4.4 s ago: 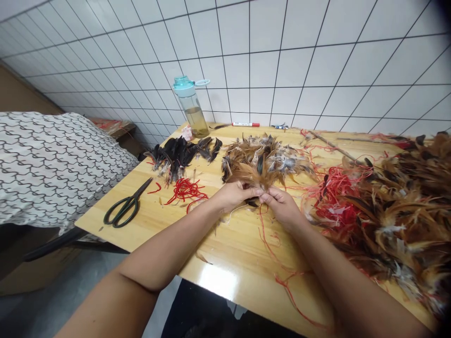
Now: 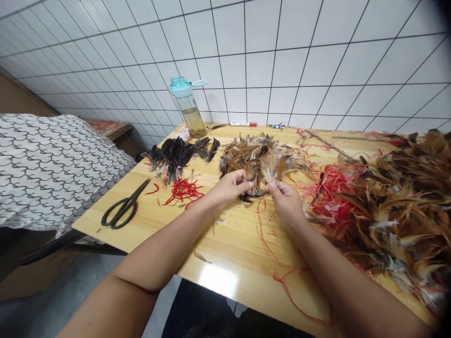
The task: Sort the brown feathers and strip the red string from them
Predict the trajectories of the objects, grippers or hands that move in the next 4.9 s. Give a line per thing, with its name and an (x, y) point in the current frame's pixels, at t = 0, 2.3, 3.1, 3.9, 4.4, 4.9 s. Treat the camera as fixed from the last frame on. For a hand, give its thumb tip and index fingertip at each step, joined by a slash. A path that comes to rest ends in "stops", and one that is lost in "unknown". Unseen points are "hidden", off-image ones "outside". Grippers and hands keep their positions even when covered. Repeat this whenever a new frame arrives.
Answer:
bunch of brown feathers: (271, 170) (273, 169) (263, 175) (264, 173) (279, 168) (275, 167)
black feathers on white thread: (251, 196) (251, 196) (251, 196) (251, 196) (258, 196) (244, 207)
left hand: (258, 184)/(250, 184) (257, 181)/(248, 183) (264, 186)/(257, 185) (258, 183)/(254, 183) (259, 199)/(260, 194) (242, 187)/(243, 189)
right hand: (269, 181)/(265, 190) (269, 181)/(265, 188) (260, 189)/(263, 198) (261, 188)/(262, 196) (274, 178)/(272, 186) (272, 180)/(271, 189)

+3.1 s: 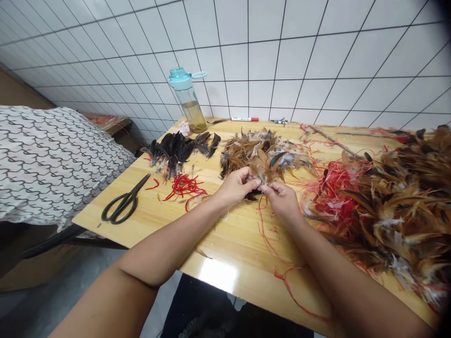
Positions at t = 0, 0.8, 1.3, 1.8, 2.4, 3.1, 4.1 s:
bunch of brown feathers: (266, 171) (267, 169) (282, 164) (278, 163) (272, 167) (266, 171) (269, 168)
black feathers on white thread: (253, 194) (253, 194) (260, 192) (245, 204) (247, 212) stops
left hand: (266, 183)/(259, 182) (260, 180)/(256, 179) (261, 195)/(262, 191) (243, 183)/(245, 186) (247, 184)/(248, 187) (253, 187)/(254, 190) (235, 188)/(234, 189)
right hand: (262, 186)/(265, 195) (263, 185)/(263, 193) (276, 175)/(274, 182) (274, 176)/(273, 185) unknown

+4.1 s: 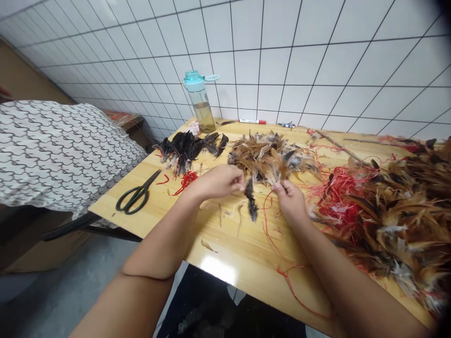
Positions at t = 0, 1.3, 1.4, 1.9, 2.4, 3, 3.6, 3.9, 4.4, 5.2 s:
bunch of brown feathers: (276, 170) (273, 169) (270, 172) (287, 165) (281, 167) (275, 170) (275, 170) (270, 179) (252, 185) (272, 168)
left hand: (242, 187)/(241, 188) (261, 182)/(262, 182) (261, 183)/(264, 184) (247, 182)/(251, 185) (262, 187)/(266, 179) (270, 194)/(268, 195) (266, 195)/(265, 198) (267, 192)/(265, 196) (259, 187)/(258, 192) (266, 191)/(262, 195)
right hand: (275, 184)/(272, 191) (273, 184)/(271, 192) (269, 186)/(269, 195) (280, 178)/(281, 187) (276, 179)/(278, 188) (274, 180)/(275, 191) (277, 183)/(276, 192) (274, 192)/(268, 195) (264, 198)/(259, 203) (270, 183)/(273, 191)

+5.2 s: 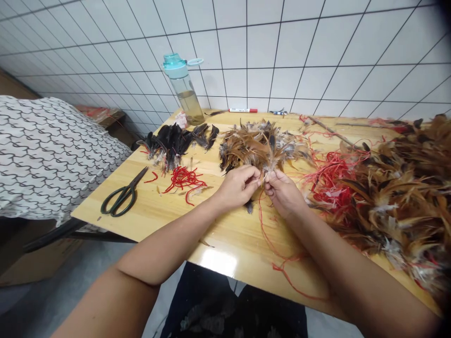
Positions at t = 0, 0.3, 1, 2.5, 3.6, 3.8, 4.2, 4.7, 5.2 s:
bunch of brown feathers: (265, 157) (264, 155) (264, 156) (245, 160) (245, 160) (242, 159) (245, 162) (253, 163) (254, 167)
black feathers on white thread: (249, 206) (249, 206) (245, 194) (247, 201) stops
left hand: (261, 181)/(256, 185) (257, 174)/(253, 178) (228, 157)/(226, 158) (258, 169)/(256, 171) (260, 172)/(258, 176) (256, 168)/(254, 171) (260, 173)/(259, 176) (260, 180)/(258, 180) (263, 187)/(260, 188)
right hand: (264, 172)/(268, 180) (265, 173)/(267, 174) (268, 173)/(272, 176) (254, 181)/(253, 185) (253, 181)/(254, 189) (258, 176)/(257, 183) (254, 180)/(258, 185) (253, 185)/(252, 188) (254, 190)/(260, 196)

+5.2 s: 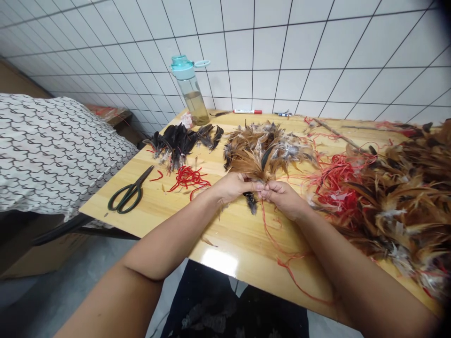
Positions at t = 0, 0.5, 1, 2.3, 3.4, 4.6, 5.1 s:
bunch of brown feathers: (259, 168) (274, 157) (278, 158) (274, 156) (281, 155) (267, 162) (266, 162)
left hand: (268, 188)/(264, 189) (243, 170)/(244, 170) (242, 175)/(245, 176) (258, 170)/(249, 171) (241, 163)/(244, 164) (267, 177)/(259, 178) (268, 176)/(259, 179)
right hand: (258, 191)/(264, 197) (271, 173)/(273, 180) (275, 170)/(277, 178) (271, 171)/(269, 178) (279, 168)/(276, 177) (265, 178)/(270, 189) (265, 181)/(263, 188)

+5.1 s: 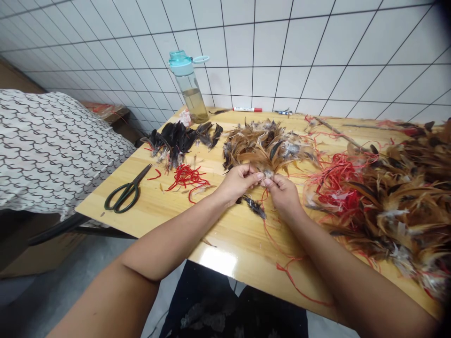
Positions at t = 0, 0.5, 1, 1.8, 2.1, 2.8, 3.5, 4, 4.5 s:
bunch of brown feathers: (266, 161) (265, 161) (269, 161) (250, 164) (256, 165) (263, 167) (265, 160) stops
left hand: (268, 175)/(259, 178) (264, 171)/(255, 175) (270, 178)/(266, 179) (268, 176)/(260, 177) (267, 181)/(264, 174) (269, 185)/(266, 180) (212, 147)/(215, 144) (190, 188)/(192, 191) (187, 168)/(185, 163)

